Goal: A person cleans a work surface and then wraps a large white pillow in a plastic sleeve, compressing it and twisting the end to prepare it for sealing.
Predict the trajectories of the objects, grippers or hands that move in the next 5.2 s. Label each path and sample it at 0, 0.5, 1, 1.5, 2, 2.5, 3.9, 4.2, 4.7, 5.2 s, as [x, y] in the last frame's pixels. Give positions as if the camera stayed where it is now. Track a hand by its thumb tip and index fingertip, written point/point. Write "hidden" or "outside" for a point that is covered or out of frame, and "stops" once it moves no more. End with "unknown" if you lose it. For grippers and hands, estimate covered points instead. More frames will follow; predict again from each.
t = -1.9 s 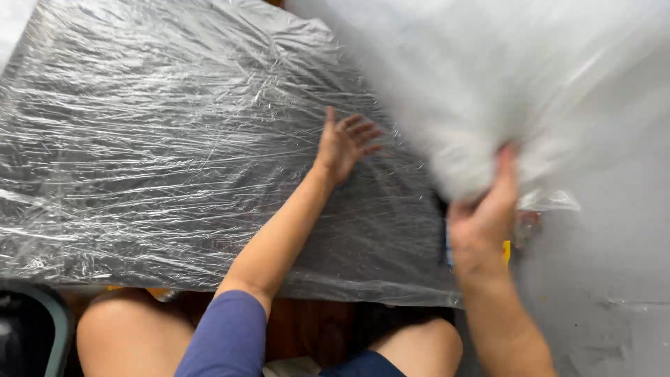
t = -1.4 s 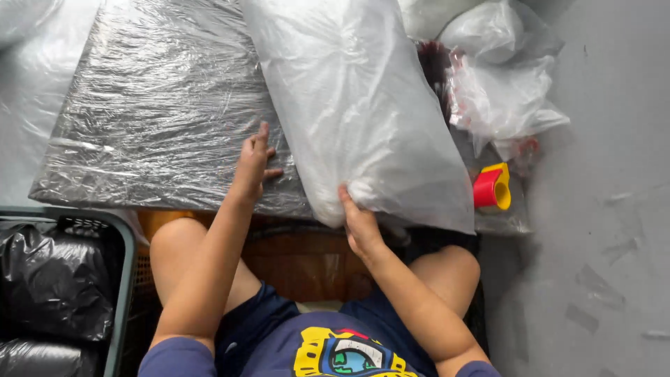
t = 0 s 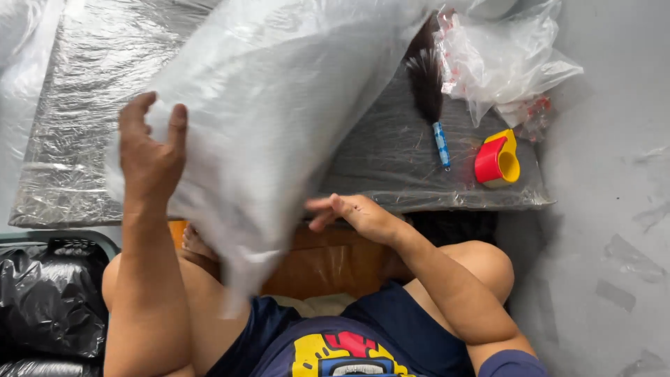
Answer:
white pillow in clear plastic sleeve: [272, 110] [257, 102] [255, 95] [253, 109] [232, 97] [266, 110] [272, 97] [266, 76] [263, 90] [276, 89]
left hand: [182, 110]/[154, 96] [177, 135]/[116, 122] [247, 170]/[230, 184] [221, 143]/[153, 137] [240, 192]/[191, 146] [240, 192]/[235, 163] [273, 172]/[244, 143] [265, 147]/[249, 131] [292, 186]/[254, 153] [240, 151]/[173, 133]
right hand: [333, 191]/[320, 204] [435, 89]/[467, 77] [398, 95]/[408, 92] [365, 145]/[381, 124] [324, 168]/[355, 118] [350, 190]/[377, 160] [326, 123]/[354, 102] [325, 133]/[354, 116] [290, 231]/[292, 209] [341, 130]/[377, 118]

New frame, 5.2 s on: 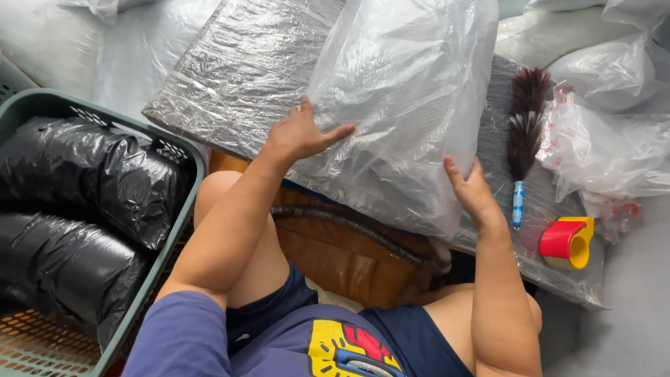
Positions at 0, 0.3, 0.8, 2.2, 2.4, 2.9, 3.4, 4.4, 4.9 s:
white pillow in clear plastic sleeve: [403, 94] [395, 100] [373, 128] [386, 157] [372, 161] [375, 145] [365, 153] [364, 136] [359, 140]
black vacuum hose with grey nozzle: [408, 253] [408, 253] [408, 253] [425, 224] [447, 246] [444, 238] [455, 249] [444, 244] [441, 243]
left hand: [354, 132]/[301, 96] [308, 120]/[312, 99] [245, 160]/[241, 149] [427, 191]/[464, 181] [366, 181]/[383, 166] [301, 135]/[292, 116] [343, 179]/[332, 179] [419, 200]/[417, 208] [433, 221]/[420, 211]
right hand: [441, 151]/[471, 156] [438, 155]/[455, 146] [469, 225]/[458, 239] [418, 233]/[434, 209] [431, 226]/[448, 214] [429, 210]/[437, 206] [433, 247]/[444, 228] [452, 227]/[441, 212] [447, 224]/[439, 203]

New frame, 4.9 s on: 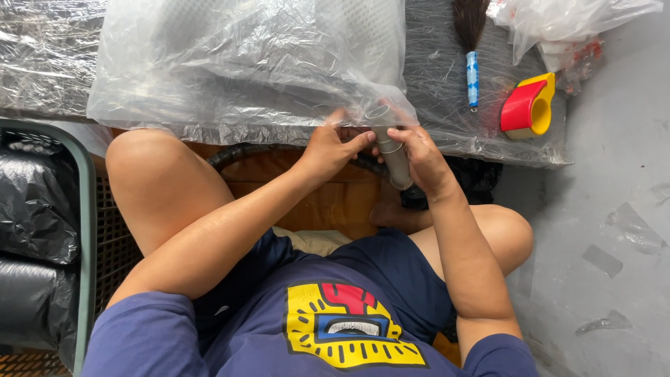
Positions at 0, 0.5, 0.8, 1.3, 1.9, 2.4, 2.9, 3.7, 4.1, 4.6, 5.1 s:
white pillow in clear plastic sleeve: [256, 52] [257, 49] [255, 43] [258, 46] [257, 33] [257, 25] [260, 30] [261, 28] [261, 23] outside outside
black vacuum hose with grey nozzle: [393, 152] [386, 153] [384, 153] [386, 144] [384, 149] [387, 148] [383, 153] [378, 154] [376, 153] [377, 154] [382, 158]
left hand: [375, 132]/[360, 123] [354, 121]/[354, 120] [374, 111]/[366, 105] [363, 101]/[356, 114] [358, 102]/[343, 117] [369, 110]/[351, 105] [363, 120]/[356, 116] [360, 109]/[355, 116] [356, 100]/[353, 100] [361, 95]/[355, 95] [370, 116]/[361, 119]
right hand: [392, 130]/[379, 107] [390, 135]/[371, 97] [390, 139]/[364, 103] [387, 119]/[375, 93] [374, 118]/[378, 92] [382, 109]/[392, 83] [382, 109]/[404, 84] [380, 104]/[392, 83] [374, 103]/[386, 84] [375, 103]/[388, 84] [368, 107]/[391, 80]

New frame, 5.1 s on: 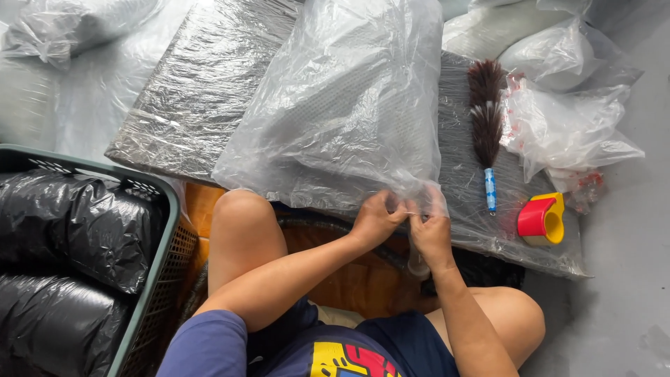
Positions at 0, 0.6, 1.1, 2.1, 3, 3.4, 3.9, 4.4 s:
white pillow in clear plastic sleeve: [345, 99] [347, 113] [348, 101] [345, 98] [345, 101] [350, 105] [347, 109] [349, 111]
black vacuum hose with grey nozzle: [415, 241] [418, 242] [408, 235] [401, 224] [399, 220] [397, 228] [391, 244] [385, 254]
left hand: [407, 206]/[398, 208] [411, 221]/[403, 223] [418, 223]/[412, 230] [403, 213]/[406, 226] [410, 214]/[395, 196] [410, 214]/[391, 202] [400, 190]/[398, 205] [392, 191]/[381, 195]
right hand: [406, 199]/[425, 182] [413, 195]/[421, 181] [414, 189]/[421, 170] [421, 191]/[427, 184] [413, 182]/[420, 177] [410, 195]/[411, 192] [397, 192]/[401, 186] [456, 194]/[461, 203]

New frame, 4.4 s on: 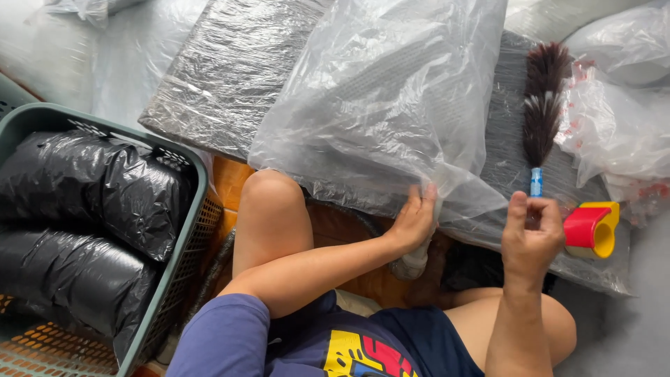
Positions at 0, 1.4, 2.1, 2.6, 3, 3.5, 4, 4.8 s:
white pillow in clear plastic sleeve: [393, 94] [383, 102] [399, 97] [404, 97] [401, 93] [401, 83] [395, 92] [397, 100]
black vacuum hose with grey nozzle: [415, 251] [424, 245] [422, 233] [427, 237] [430, 237] [420, 236] [415, 236] [410, 235]
left hand: [431, 186]/[415, 187] [443, 215]/[431, 205] [409, 217]/[419, 184] [351, 133]/[286, 124] [355, 139]/[321, 157] [352, 150]/[341, 149] [334, 136]/[305, 157] [395, 146]/[357, 157]
right hand: [506, 198]/[510, 207] [428, 178]/[430, 181] [429, 153]/[412, 164] [419, 172]/[418, 181] [414, 174]/[414, 182] [409, 185]/[408, 181] [407, 179]/[409, 179] [396, 179]/[398, 175]

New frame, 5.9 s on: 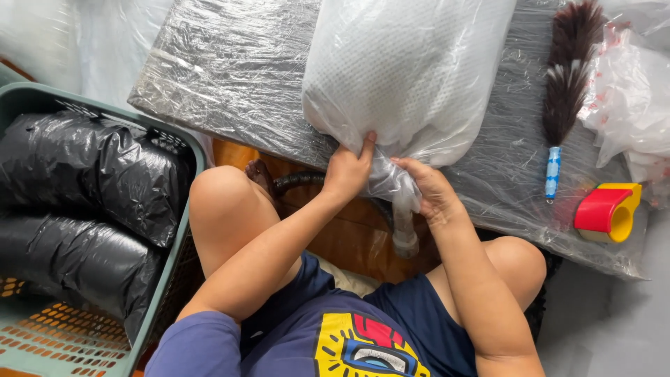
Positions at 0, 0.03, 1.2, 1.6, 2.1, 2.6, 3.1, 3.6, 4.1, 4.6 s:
white pillow in clear plastic sleeve: [403, 73] [402, 72] [407, 41] [409, 42] [402, 60] [404, 66] [406, 67] [412, 67] [420, 44] [410, 60]
black vacuum hose with grey nozzle: [403, 222] [402, 225] [383, 220] [384, 221] [389, 224] [390, 228] [388, 234] stops
left hand: [377, 136]/[363, 153] [378, 135]/[363, 153] [366, 171]/[350, 169] [393, 117]/[329, 45] [385, 99]/[337, 35] [390, 105]/[345, 39] [396, 112]/[344, 39] [398, 120]/[352, 48] [478, 108]/[460, 10] [455, 94]/[434, 14]
right hand: [392, 160]/[385, 158] [392, 160]/[384, 158] [359, 143]/[354, 144] [364, 149]/[357, 145] [361, 145]/[357, 139] [361, 164]/[360, 164] [380, 138]/[366, 142] [362, 171]/[364, 173] [367, 166]/[360, 164] [362, 172]/[354, 168]

